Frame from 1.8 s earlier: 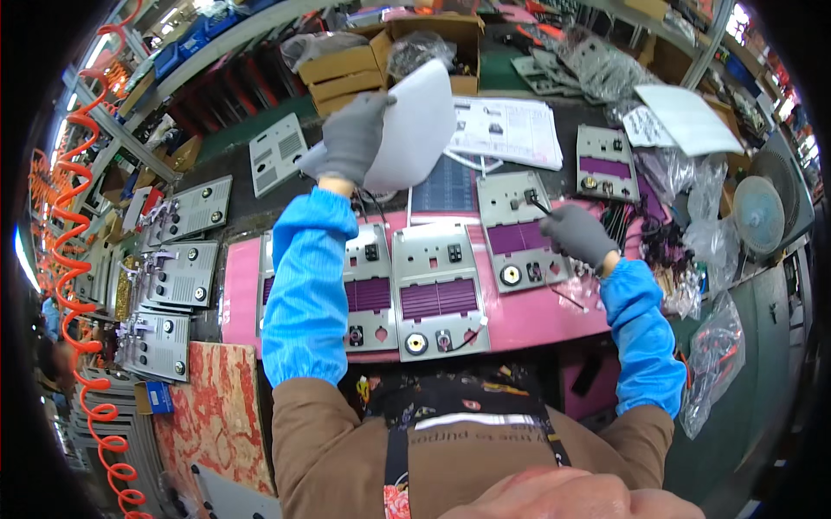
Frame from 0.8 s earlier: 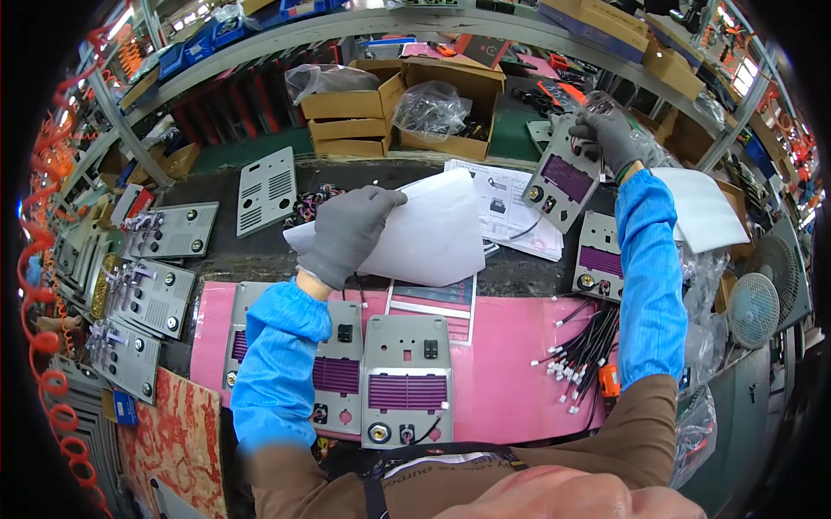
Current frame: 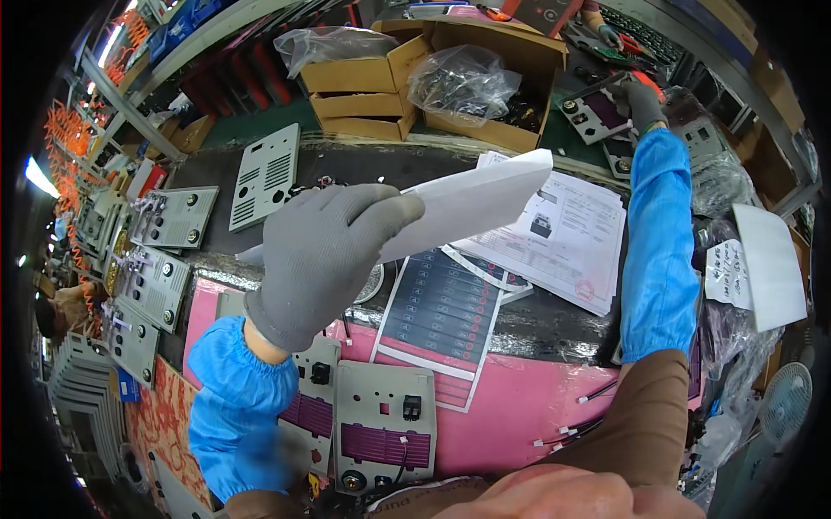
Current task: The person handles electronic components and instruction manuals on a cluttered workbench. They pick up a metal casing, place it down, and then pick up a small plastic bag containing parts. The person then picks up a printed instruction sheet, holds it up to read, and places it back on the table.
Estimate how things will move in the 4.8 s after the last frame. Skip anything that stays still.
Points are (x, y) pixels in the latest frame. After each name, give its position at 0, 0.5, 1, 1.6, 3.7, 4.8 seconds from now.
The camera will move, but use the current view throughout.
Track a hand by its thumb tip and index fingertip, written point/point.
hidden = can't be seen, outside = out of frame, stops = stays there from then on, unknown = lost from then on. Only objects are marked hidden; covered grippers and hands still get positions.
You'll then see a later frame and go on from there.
printed instruction sheet with teal diagrams: (441, 211) (610, 188) (574, 270) (644, 222) (634, 57) hidden
grey metal casing with purple grille: (601, 109) (620, 117) hidden hidden hidden hidden
left hand: (374, 223)/(407, 203) (570, 231)/(602, 208) (580, 378)/(603, 339) (631, 335)/(647, 292) (553, 342)/(575, 306) (553, 322)/(577, 305)
right hand: (616, 87)/(612, 84) (702, 185)/(642, 204) (639, 290)/(629, 270) (683, 284)/(685, 261) (611, 81)/(604, 77) outside

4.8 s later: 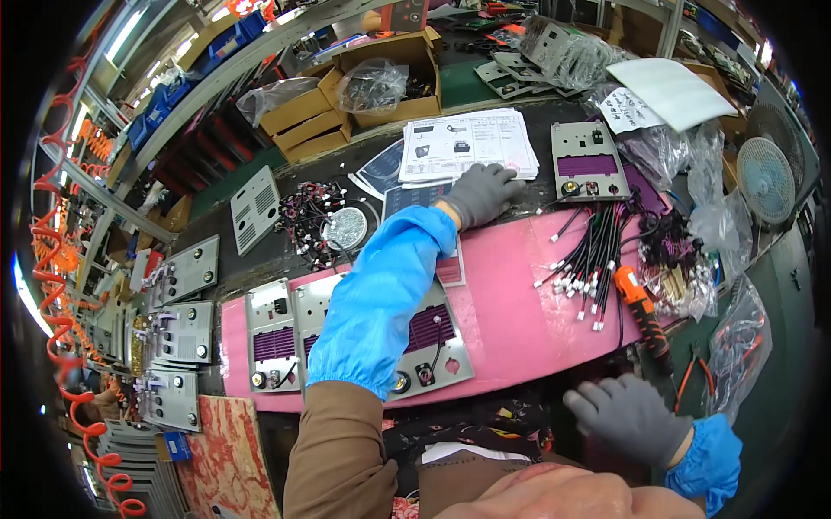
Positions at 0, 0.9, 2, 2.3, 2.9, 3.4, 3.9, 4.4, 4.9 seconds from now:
dark blue sticker sheet: (413, 205) (371, 278) (457, 203) (432, 160) (466, 199) (470, 188) stops
left hand: (507, 202)/(518, 181) (324, 162)/(337, 157) (404, 359)/(394, 322) (449, 405)/(449, 364) (449, 391)/(455, 356) (445, 390)/(462, 363) (455, 316)/(460, 275) (316, 161)/(307, 136) (274, 90)/(273, 83)
right hand: (581, 416)/(572, 397) (500, 416)/(496, 407) (498, 179)/(483, 139) (477, 165)/(467, 144) (501, 212)/(499, 185) (456, 282)/(444, 262) (465, 277)/(454, 256) (471, 279)/(458, 264) (471, 287)/(460, 273)

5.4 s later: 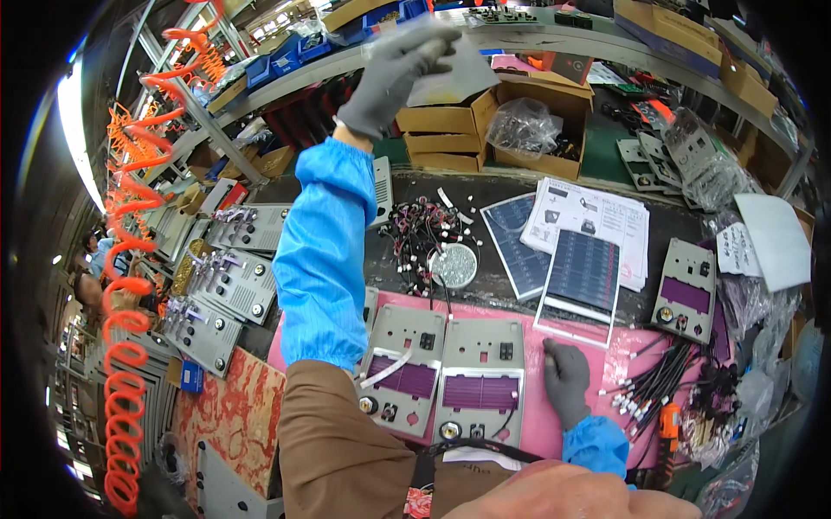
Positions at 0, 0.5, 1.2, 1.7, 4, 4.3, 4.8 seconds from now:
large clear plastic bag: (444, 67) (587, 273) (535, 300) (498, 340) (502, 198) stops
small plastic bag of yellow parts: hidden (593, 348) (584, 338) (560, 359) (524, 268) (520, 277) (576, 307)
small plastic bag of green parts: hidden hidden (606, 317) (566, 323) (507, 262) (504, 266) (497, 274)
left hand: (443, 45)/(461, 37) (601, 205)/(610, 158) (481, 232)/(490, 203) (484, 325)/(495, 315) (500, 280)/(506, 245) (516, 291)/(522, 250) (552, 301)/(544, 285)
right hand: (551, 357)/(548, 345) (586, 337)/(586, 319) (593, 331)/(582, 321) (577, 338)/(570, 334) (537, 276)/(532, 259) (532, 273)/(530, 257) (589, 309)/(590, 302)

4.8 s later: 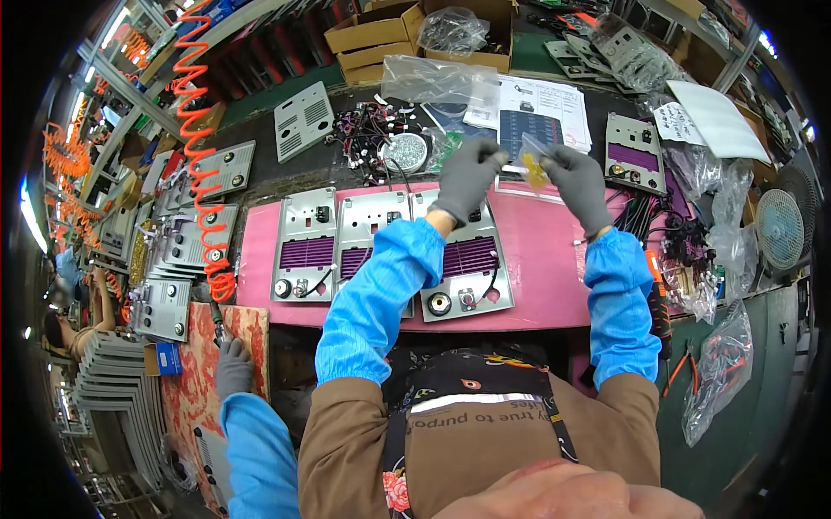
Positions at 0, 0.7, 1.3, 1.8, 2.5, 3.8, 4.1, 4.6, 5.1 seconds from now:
small plastic bag of yellow parts: (531, 163) (504, 180) (500, 176) (508, 175) (510, 175) (508, 173) (501, 166) (484, 159) (484, 163)
left hand: (507, 159)/(496, 150) (503, 171)/(509, 170) (494, 167)/(502, 167) (503, 176)/(510, 176) (511, 174)/(512, 177) (513, 181)/(511, 182) (510, 177)/(511, 180) (504, 189)/(503, 189) (504, 187)/(498, 185)
right hand: (544, 162)/(544, 158) (515, 177)/(513, 162) (509, 183)/(507, 162) (521, 176)/(516, 164) (521, 179)/(514, 167) (517, 181)/(512, 167) (513, 183)/(509, 165) (511, 188)/(506, 173) (512, 186)/(516, 182)

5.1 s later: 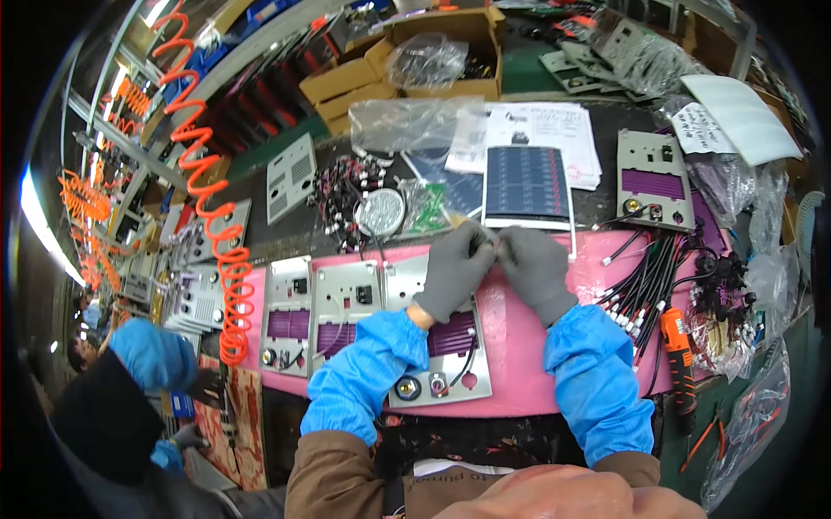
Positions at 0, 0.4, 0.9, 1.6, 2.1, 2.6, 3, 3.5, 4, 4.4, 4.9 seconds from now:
small plastic bag of yellow parts: (464, 221) (474, 224) (499, 203) (483, 231) (501, 227) (495, 221) (501, 222) (504, 222) (506, 222) stops
left hand: (489, 247)/(482, 245) (490, 248)/(482, 246) (490, 222)/(495, 233) (474, 208)/(485, 202) (481, 202)/(503, 211) (481, 201)/(500, 197) (495, 206)/(503, 205) (496, 208)/(507, 207) (512, 226)/(510, 218) (494, 211)/(509, 211) (500, 213)/(509, 206)
right hand: (500, 244)/(504, 239) (502, 242)/(505, 210) (526, 231)/(520, 204) (501, 240)/(503, 216) (514, 236)/(520, 214) (509, 237)/(505, 213) (510, 241)/(513, 219) (512, 239)/(509, 218) (521, 239)/(519, 217) (518, 240)/(515, 216) (518, 240)/(520, 219)

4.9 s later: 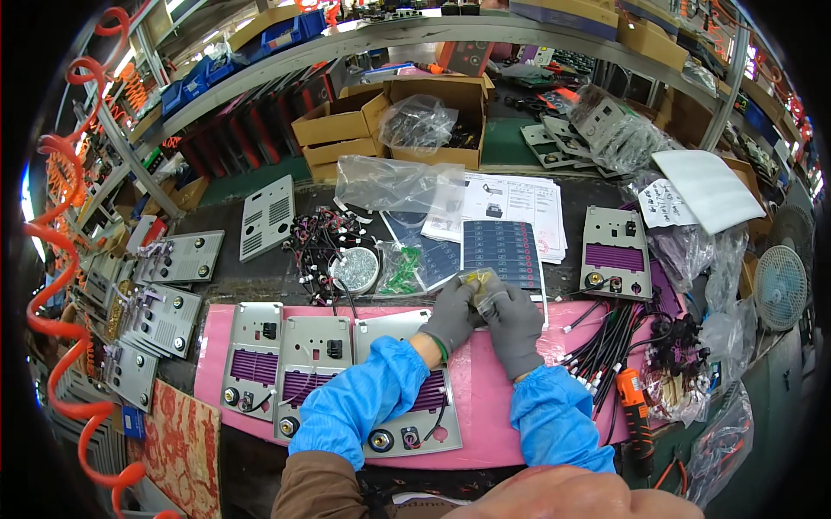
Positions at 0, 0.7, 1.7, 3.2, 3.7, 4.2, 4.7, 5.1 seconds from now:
printed instruction sheet with teal diagrams: (516, 78) (516, 78) (516, 78) (516, 78) (527, 60) (527, 58) (552, 91) (541, 194)
small plastic bag of yellow parts: (480, 287) (441, 220) hidden hidden hidden hidden hidden hidden
left hand: (472, 281)/(480, 275) (449, 254)/(445, 246) (518, 224)/(523, 205) (520, 219)/(522, 206) stops
right hand: (488, 308)/(491, 289) (489, 292)/(499, 265) (579, 264)/(584, 249) (547, 117)/(547, 121) (540, 112)/(541, 114) (546, 121)/(547, 116) (577, 150)/(578, 145) (598, 221)/(599, 209)

